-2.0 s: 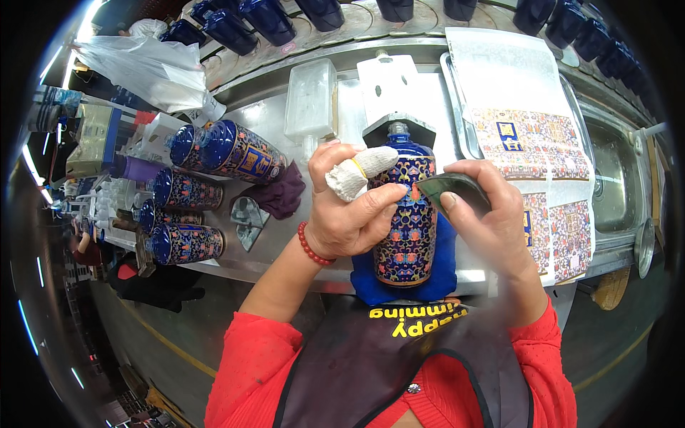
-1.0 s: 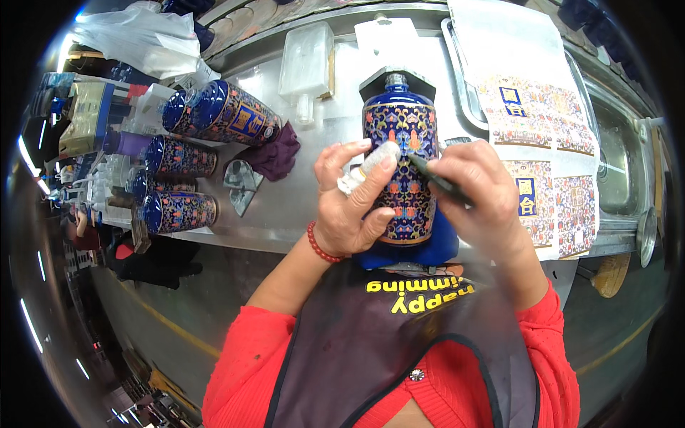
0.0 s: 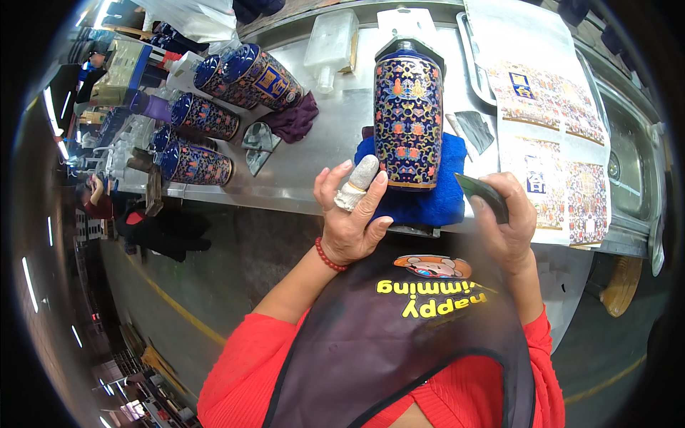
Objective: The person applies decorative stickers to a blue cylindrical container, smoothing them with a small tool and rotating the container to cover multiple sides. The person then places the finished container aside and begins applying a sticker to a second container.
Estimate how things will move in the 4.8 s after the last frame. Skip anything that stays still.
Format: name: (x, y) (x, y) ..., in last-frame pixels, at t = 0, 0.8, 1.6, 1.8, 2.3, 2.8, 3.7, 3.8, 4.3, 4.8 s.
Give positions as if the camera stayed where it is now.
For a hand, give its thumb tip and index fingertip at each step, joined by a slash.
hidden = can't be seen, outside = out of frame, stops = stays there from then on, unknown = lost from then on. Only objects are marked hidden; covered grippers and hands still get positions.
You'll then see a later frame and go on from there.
blue bottle with full floral decoration: (408, 118) (411, 121) (409, 119) (409, 119) (409, 120) (408, 119) (411, 121) (410, 121) (405, 122) (374, 135)
left hand: (395, 222)/(386, 177) (401, 229)/(398, 194) (392, 213)/(410, 194) (406, 192)/(380, 141) (390, 213)/(399, 192) (400, 199)/(379, 146) (408, 107)/(418, 73) (405, 101)/(412, 65) (382, 33)/(418, 58) (344, 51)/(370, 58)
right hand: (476, 198)/(480, 183) (441, 195)/(436, 154) (440, 193)/(434, 155) (437, 193)/(438, 150) (431, 190)/(442, 141) (423, 194)/(439, 140) (427, 191)/(440, 139) (426, 193)/(441, 138) (418, 198)/(455, 134) (419, 208)/(449, 146)

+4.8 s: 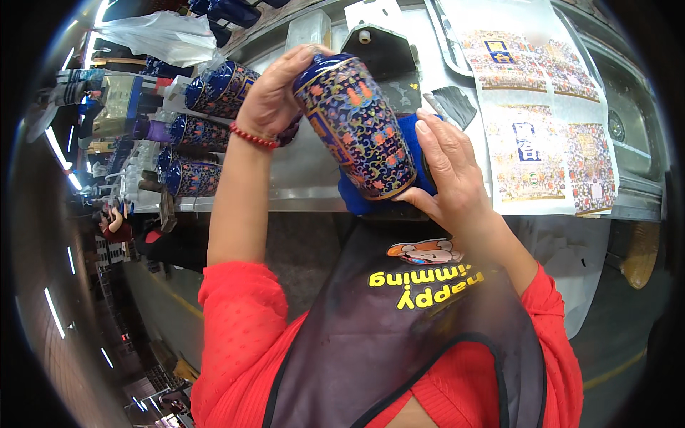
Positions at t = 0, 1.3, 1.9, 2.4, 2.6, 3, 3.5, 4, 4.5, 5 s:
blue bottle with full floral decoration: (354, 126) (269, 318) (329, 325) hidden hidden hidden hidden hidden hidden hidden
glossy blue bottle: hidden hidden hidden hidden outside outside outside (392, 111) (441, 136) (637, 93)
left hand: (303, 53)/(331, 54) (262, 320)/(258, 324) (325, 324)/(324, 331) (322, 319)/(312, 324) (314, 289)/(303, 291) (263, 254)/(259, 244) (284, 123)/(210, 75) (336, 69)/(381, 68) (466, 155)/(434, 55) (466, 114)/(432, 23)
right hand: (402, 191)/(417, 124) (325, 155)/(296, 155) (345, 133)/(321, 130) (320, 27)/(311, 16) outside outside outside (398, 46)/(401, 55) (483, 48)/(472, 48) unknown

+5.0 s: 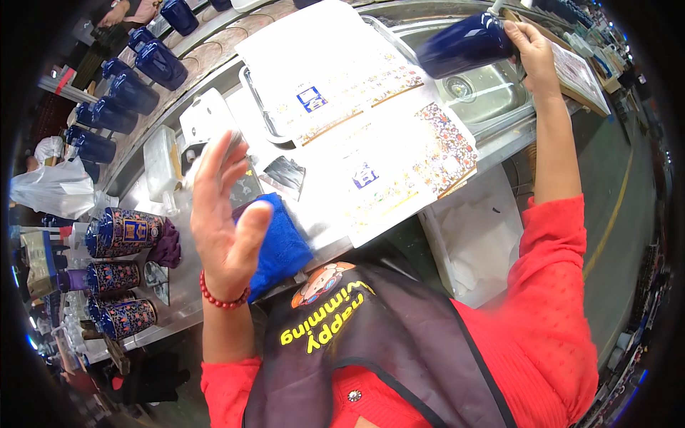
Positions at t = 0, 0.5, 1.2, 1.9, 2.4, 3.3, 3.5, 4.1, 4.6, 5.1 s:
glossy blue bottle: (466, 46) (463, 75) (465, 68) (453, 58) (462, 21) (222, 221) (223, 228) (233, 221) (220, 213) (212, 211)
left hand: (262, 208)/(220, 136) (215, 265)/(197, 240) (212, 268)/(196, 245) (219, 267)/(205, 246) (248, 230)/(229, 193) (192, 206)/(206, 188) (196, 213)/(207, 191) (212, 209)/(217, 187) (191, 195)/(216, 178) (168, 185)/(191, 174)
right hand: (504, 23)/(501, 28) (464, 82)/(467, 71) (482, 67)/(493, 71) (465, 52)/(476, 50) outside (341, 97)/(323, 90) (334, 92)/(315, 89) (326, 75)/(316, 66) (332, 77)/(324, 62) (328, 73)/(324, 58)

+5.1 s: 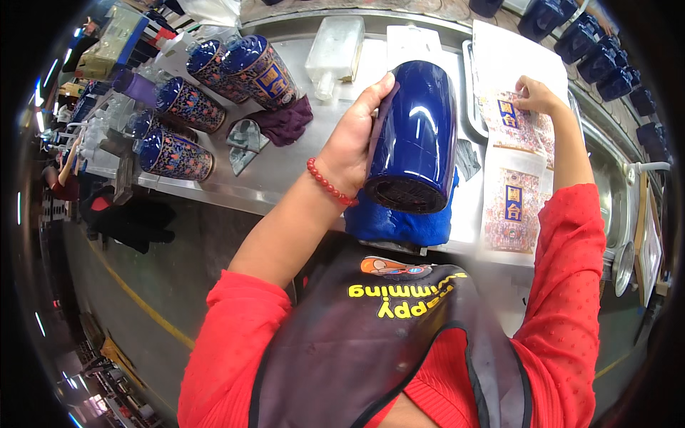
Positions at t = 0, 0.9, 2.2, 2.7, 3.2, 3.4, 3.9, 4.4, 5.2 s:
floral sticker with blue and gold label: (510, 117) (510, 117) (630, 212) (413, 228) (410, 135) (407, 129) (406, 129) (399, 132) (408, 131)
left hand: (384, 75)/(417, 88) (411, 118)/(405, 107) (439, 134)/(411, 29) (400, 170)/(389, 159) (392, 104)/(383, 113) (388, 95)/(386, 98) (403, 179)/(397, 104) (392, 237)/(378, 128) (407, 184)/(383, 116)
right hand: (516, 103)/(519, 89) (519, 104)/(522, 103) (566, 107)/(585, 114) (499, 163)/(515, 157) (454, 104)/(462, 104) (462, 106)/(463, 95) (426, 172)/(435, 124) (441, 169)/(463, 117) (437, 172)/(455, 121)

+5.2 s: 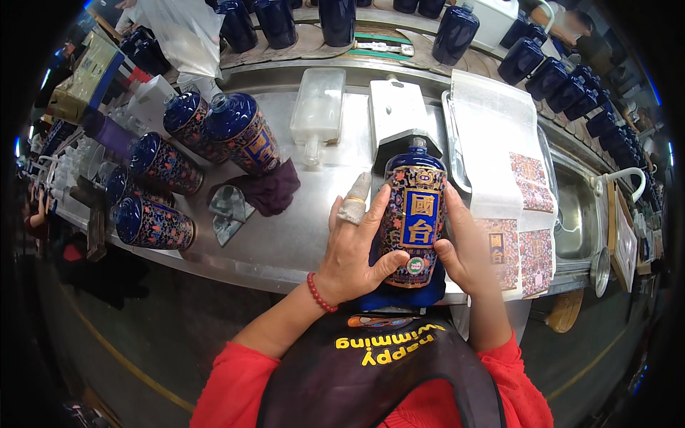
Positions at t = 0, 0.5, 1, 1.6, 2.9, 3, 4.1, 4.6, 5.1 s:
left hand: (408, 256)/(380, 189) (409, 230)/(382, 166) (407, 264)/(383, 181) unknown
right hand: (434, 240)/(446, 187) (435, 225)/(443, 175) unknown

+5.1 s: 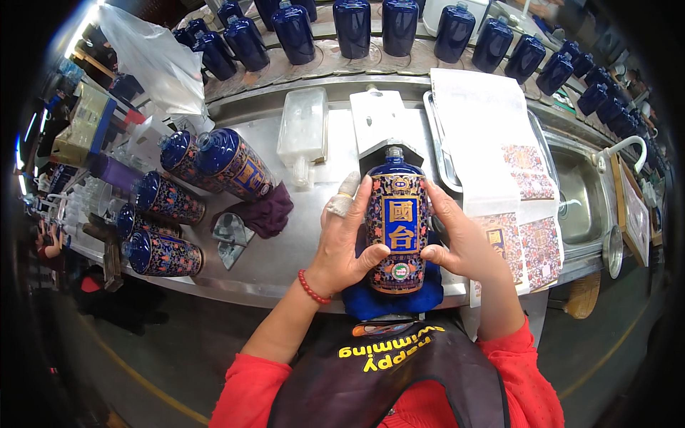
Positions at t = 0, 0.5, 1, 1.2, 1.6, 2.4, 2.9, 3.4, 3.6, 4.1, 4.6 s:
floral sticker with blue and gold label: (401, 225) (396, 222) (397, 216) (398, 216) (397, 215) (421, 216) (425, 222) stops
left hand: (391, 255)/(363, 180) (390, 271)/(367, 181) (387, 274)/(368, 176) (388, 276)/(368, 176) (387, 278)/(368, 175) (397, 291)/(354, 231) (411, 292)/(365, 228) (407, 289)/(372, 234) stops
right hand: (417, 258)/(426, 183) (413, 268)/(422, 191) (415, 281)/(424, 184) (414, 277)/(422, 187) (415, 285)/(423, 184) (427, 278)/(438, 220) (425, 277)/(436, 229) (424, 278)/(436, 233) stops

